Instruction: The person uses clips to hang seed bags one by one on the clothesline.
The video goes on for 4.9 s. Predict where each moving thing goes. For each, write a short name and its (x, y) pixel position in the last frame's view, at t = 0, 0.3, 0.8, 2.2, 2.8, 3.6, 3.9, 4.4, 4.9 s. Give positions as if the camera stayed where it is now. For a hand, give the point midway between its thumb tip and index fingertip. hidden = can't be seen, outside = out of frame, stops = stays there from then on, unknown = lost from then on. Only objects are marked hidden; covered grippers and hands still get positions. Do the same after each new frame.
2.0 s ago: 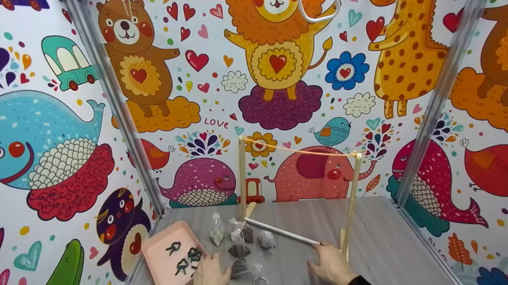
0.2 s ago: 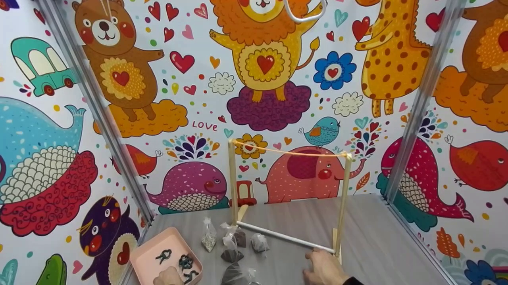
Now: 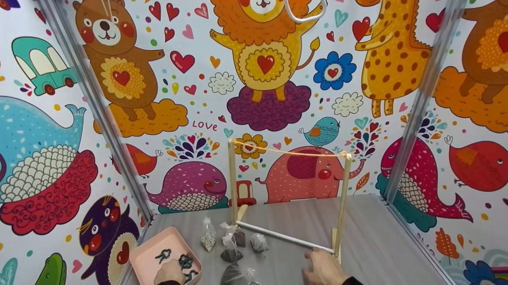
dark green clip: hidden hidden (234, 238) (278, 242) (276, 237) (262, 195) (255, 163) (252, 149) (249, 149)
mesh bag of dark gray seeds: (233, 275) (233, 275) (233, 275) hidden (242, 214) (243, 167) stops
right hand: (304, 267) (301, 264) (283, 254) (285, 254) (287, 247) (273, 205) (268, 173) (263, 154) (258, 154)

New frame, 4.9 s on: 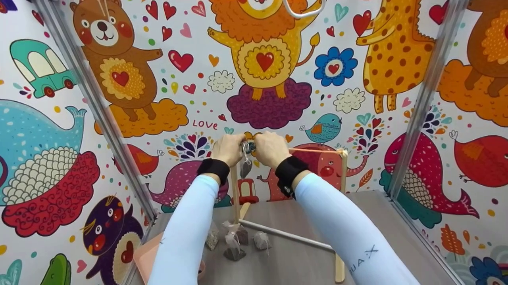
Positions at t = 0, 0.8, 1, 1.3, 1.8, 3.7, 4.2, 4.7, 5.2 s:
dark green clip: (250, 147) (251, 147) (251, 147) (251, 149) (251, 164) stops
dark green clip: (192, 275) (192, 275) (192, 275) (192, 275) (192, 275) hidden hidden (195, 256) (216, 234)
mesh bag of dark gray seeds: (246, 167) (248, 168) (249, 169) (250, 170) (257, 184) stops
right hand: (259, 153) (261, 152) (260, 152) (259, 157) (266, 168) (307, 246) (308, 250) (308, 251) (296, 250)

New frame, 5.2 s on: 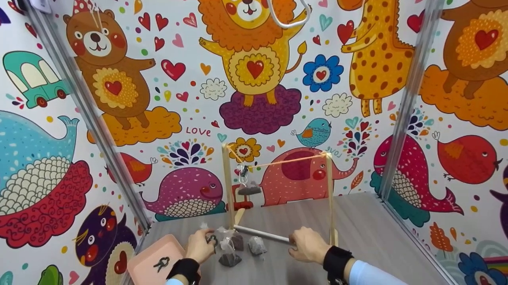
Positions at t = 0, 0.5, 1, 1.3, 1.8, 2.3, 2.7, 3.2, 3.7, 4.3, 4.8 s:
dark green clip: (211, 238) (240, 240) (258, 242) (264, 243) (271, 244) (280, 244) (282, 248) (278, 240) (268, 193) (265, 172) (261, 171)
mesh bag of dark brown seeds: (229, 258) (229, 258) (229, 258) (229, 258) (229, 258) (241, 248) (259, 213) (262, 187) (262, 190) (259, 191) (257, 194)
left hand: (214, 242) (242, 241) (255, 243) (243, 238) (231, 251) (240, 235) (258, 198) (257, 172) (253, 171) stops
right hand: (290, 252) (266, 251) (265, 249) (273, 251) (284, 252) (291, 252) (293, 254) (288, 247) (280, 204) (274, 177) (273, 177)

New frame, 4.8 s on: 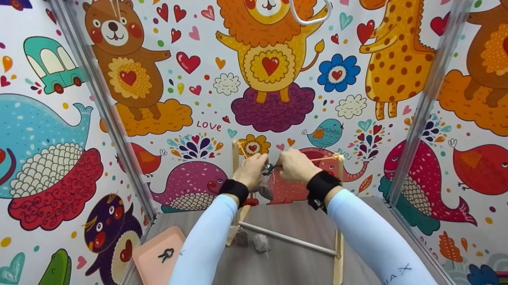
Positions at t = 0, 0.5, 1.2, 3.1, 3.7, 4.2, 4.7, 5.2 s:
dark green clip: hidden hidden hidden hidden hidden (226, 244) (254, 248) (273, 247)
mesh bag of dark brown seeds: (266, 192) (269, 190) (276, 191) stops
left hand: (263, 172) (265, 175) (233, 181) unknown
right hand: (283, 175) (274, 180) (289, 192) (303, 244) (304, 244) (292, 244) (281, 248) (276, 255)

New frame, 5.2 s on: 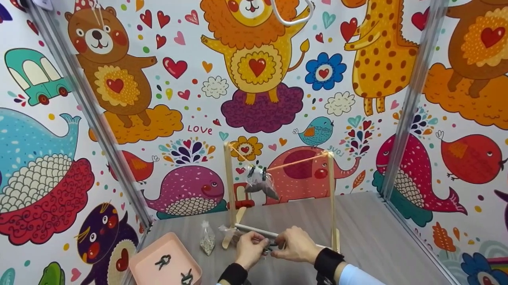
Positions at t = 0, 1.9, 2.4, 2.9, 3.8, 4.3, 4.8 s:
dark green clip: (268, 248) (289, 256) (286, 258) (281, 227) (276, 175) stops
mesh bag of light gray seeds: hidden (259, 246) (286, 200) (278, 184) (279, 190) stops
left hand: (266, 244) (254, 237) (277, 188) (273, 171) (271, 175) (274, 176) (273, 179)
right hand: (272, 255) (296, 260) (295, 262) (289, 231) (282, 172) (284, 183) (285, 193)

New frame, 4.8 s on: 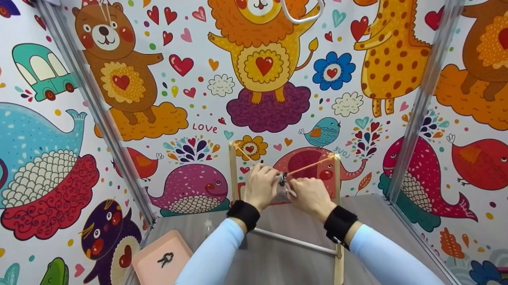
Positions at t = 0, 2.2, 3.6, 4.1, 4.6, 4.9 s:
dark green clip: hidden (196, 262) (282, 249) (285, 247) (285, 234) (281, 190)
mesh bag of pale striped seeds: (208, 229) (208, 229) hidden hidden (227, 239) (235, 198)
left hand: (278, 180) (202, 263) (230, 236) (214, 237) (218, 225) (228, 190)
right hand: (290, 194) (305, 253) (290, 257) (295, 255) (296, 239) (291, 201)

